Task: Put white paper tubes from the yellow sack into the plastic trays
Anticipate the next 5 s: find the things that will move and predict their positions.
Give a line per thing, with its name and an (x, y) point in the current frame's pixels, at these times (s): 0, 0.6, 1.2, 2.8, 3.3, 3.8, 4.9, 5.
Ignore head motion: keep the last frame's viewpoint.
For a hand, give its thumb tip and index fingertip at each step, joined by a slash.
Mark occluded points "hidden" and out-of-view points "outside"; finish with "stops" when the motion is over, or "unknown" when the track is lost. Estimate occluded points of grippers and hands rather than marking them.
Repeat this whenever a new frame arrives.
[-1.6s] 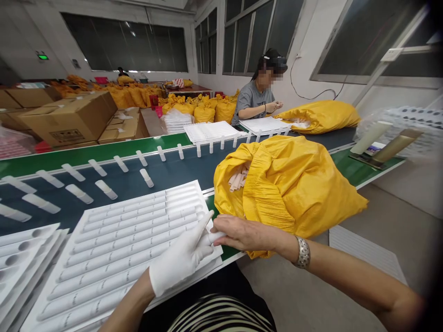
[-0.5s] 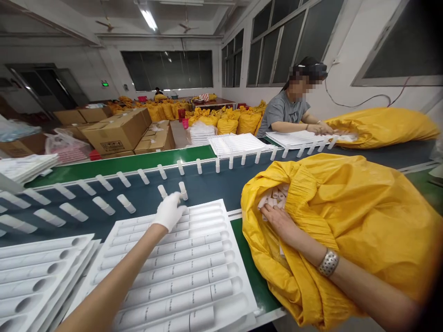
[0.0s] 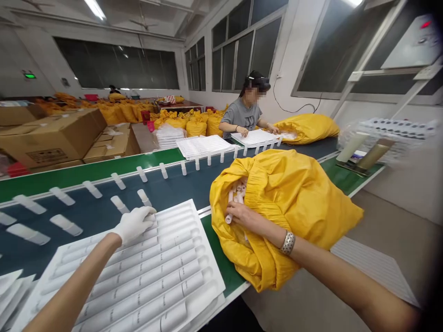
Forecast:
white paper tube: (230, 216) (218, 245) (217, 269) (101, 211) stops
white paper tube: hidden hidden hidden hidden (213, 225) (191, 300) (140, 195) (137, 194)
left hand: (154, 219)/(155, 218) (211, 250)/(214, 243) (208, 269)/(213, 261) (147, 208)/(143, 204) (162, 222)/(161, 228) unknown
right hand: (228, 216)/(228, 220) (222, 246)/(212, 238) (224, 271)/(220, 259) (227, 211)/(227, 219) (223, 223)/(216, 218) (207, 268)/(201, 243) (233, 211)/(229, 214) (239, 213)/(235, 219)

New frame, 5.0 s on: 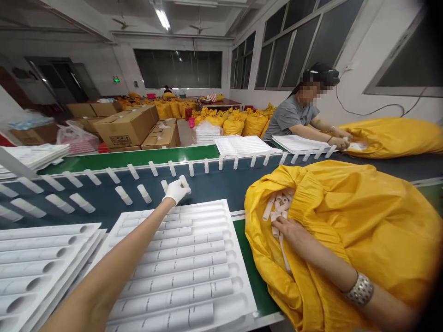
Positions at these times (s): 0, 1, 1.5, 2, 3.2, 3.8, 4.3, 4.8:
white paper tube: (185, 184) (152, 196) stops
white paper tube: hidden (293, 249) (270, 287) outside (178, 185) (173, 199) stops
white paper tube: hidden hidden hidden hidden hidden (267, 235) (260, 274) (268, 293)
left hand: (194, 187)/(191, 187) (191, 226)/(190, 225) (234, 270)/(231, 258) (244, 290)/(244, 280) (184, 190)/(181, 188) (194, 232)/(187, 238) (240, 270)/(242, 268) (244, 282)/(246, 278)
right hand: (278, 228)/(272, 233) (270, 242)/(265, 236) (248, 265)/(245, 252) (254, 299)/(246, 275) (270, 221)/(264, 224) (264, 237)/(255, 229) (249, 277)/(248, 261) (257, 314)/(251, 271)

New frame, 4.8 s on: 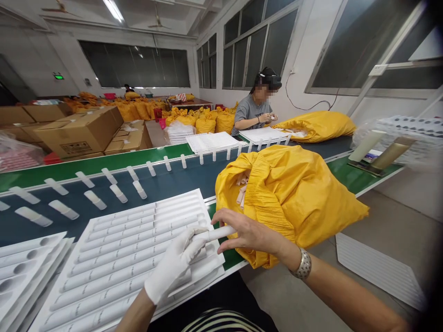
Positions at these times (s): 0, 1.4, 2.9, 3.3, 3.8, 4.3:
white paper tube: (219, 232) (151, 184) (134, 191) stops
white paper tube: hidden hidden (222, 234) (222, 247) (182, 193) hidden
left hand: (207, 235)/(211, 236) (161, 189)/(157, 187) (207, 241)/(211, 233) (209, 258)/(216, 242) (185, 206)/(182, 211) unknown
right hand: (217, 253)/(213, 229) (238, 200)/(236, 204) (220, 246)/(213, 222) (222, 259)/(224, 248) (224, 210)/(221, 204) (240, 205)/(235, 207)

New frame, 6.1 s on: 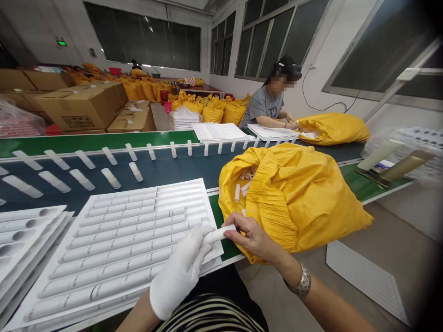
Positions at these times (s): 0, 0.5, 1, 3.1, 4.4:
white paper tube: (220, 233) (152, 167) (85, 177) stops
white paper tube: hidden hidden hidden (213, 238) (116, 173)
left hand: (208, 248)/(216, 232) (162, 173)/(159, 175) unknown
right hand: (223, 234)/(224, 234) (243, 205)/(240, 202) (244, 214)/(244, 213) (214, 244)/(211, 230) (236, 202)/(232, 195)

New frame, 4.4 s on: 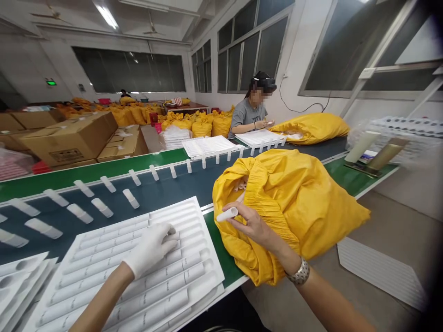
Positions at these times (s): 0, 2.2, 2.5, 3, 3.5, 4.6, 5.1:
white paper tube: (227, 215) (136, 192) (103, 204) stops
white paper tube: hidden hidden (229, 210) (208, 230) (214, 248) (193, 222) (147, 195)
left hand: (176, 235)/(172, 240) (152, 193)/(148, 196) (177, 241)/(177, 244) (191, 245)/(195, 254) (202, 269)/(209, 259) (188, 225)/(189, 228) (154, 198)/(151, 199)
right hand: (228, 219)/(224, 212) (239, 208)/(237, 212) (229, 212)/(228, 212) (214, 233)/(213, 220) (214, 252)/(220, 243) (214, 227)/(207, 210) (236, 208)/(235, 211)

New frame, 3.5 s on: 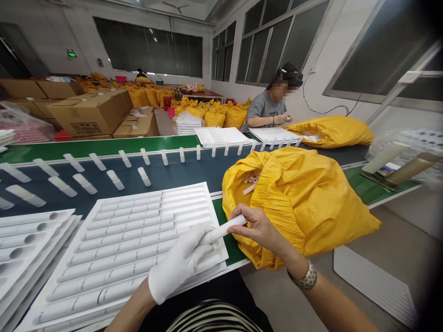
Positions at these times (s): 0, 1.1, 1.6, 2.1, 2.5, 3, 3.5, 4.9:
white paper tube: (227, 228) (206, 203) (161, 174) (173, 178) (173, 183) (168, 174) (156, 177) (154, 184)
white paper tube: hidden hidden hidden (239, 199) (228, 205) (235, 210) (235, 209) (233, 247)
left hand: (213, 244)/(219, 237) (201, 205)/(200, 209) (167, 178)/(163, 179) (175, 217)/(173, 222) (169, 192)/(170, 192) (171, 182)/(169, 180) (158, 178)/(155, 175) (219, 262)/(226, 244)
right hand: (227, 231)/(232, 224) (225, 211)/(219, 195) (244, 199)/(242, 202) (238, 202)/(232, 198) (228, 209)/(219, 199) (234, 212)/(230, 205) (233, 211)/(230, 208) (226, 249)/(233, 249)

